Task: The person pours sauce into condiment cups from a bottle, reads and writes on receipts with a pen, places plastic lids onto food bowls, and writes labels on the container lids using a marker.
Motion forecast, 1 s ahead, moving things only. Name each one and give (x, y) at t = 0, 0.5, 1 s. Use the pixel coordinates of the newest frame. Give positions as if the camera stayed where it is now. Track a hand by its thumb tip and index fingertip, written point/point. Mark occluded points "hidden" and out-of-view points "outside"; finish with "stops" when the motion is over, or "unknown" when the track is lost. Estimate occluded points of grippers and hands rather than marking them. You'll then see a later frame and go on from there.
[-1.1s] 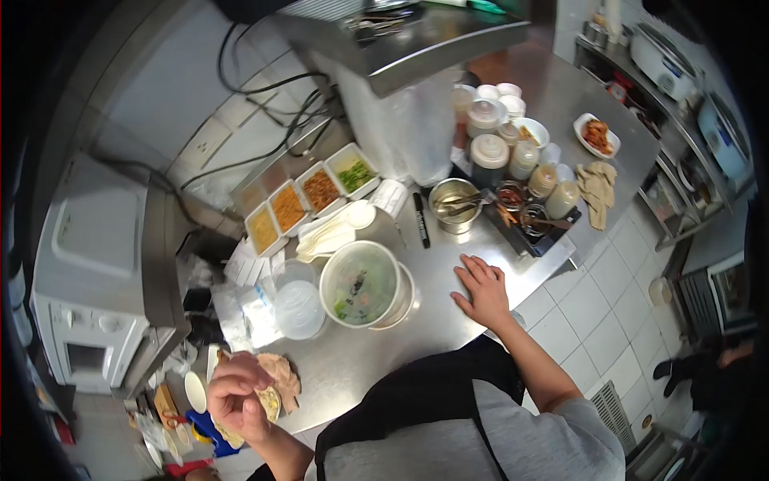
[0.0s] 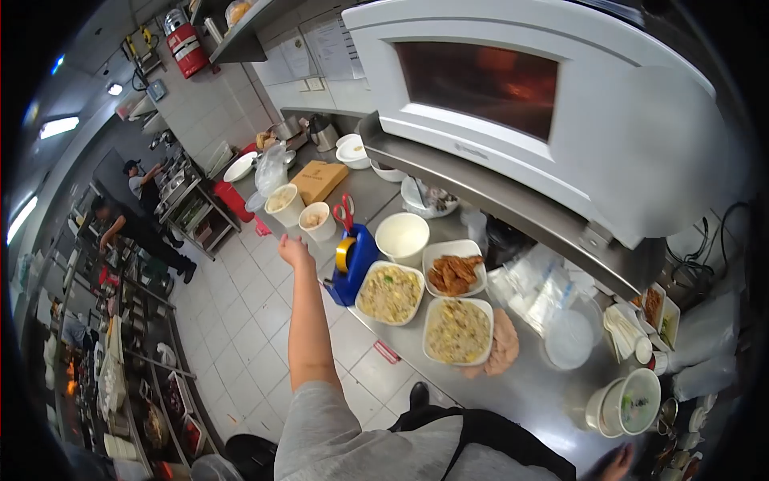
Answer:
left hand: (286, 235)/(290, 233) (320, 214)/(314, 208) unknown
right hand: (625, 449)/(631, 446) (612, 474)/(616, 470) unknown

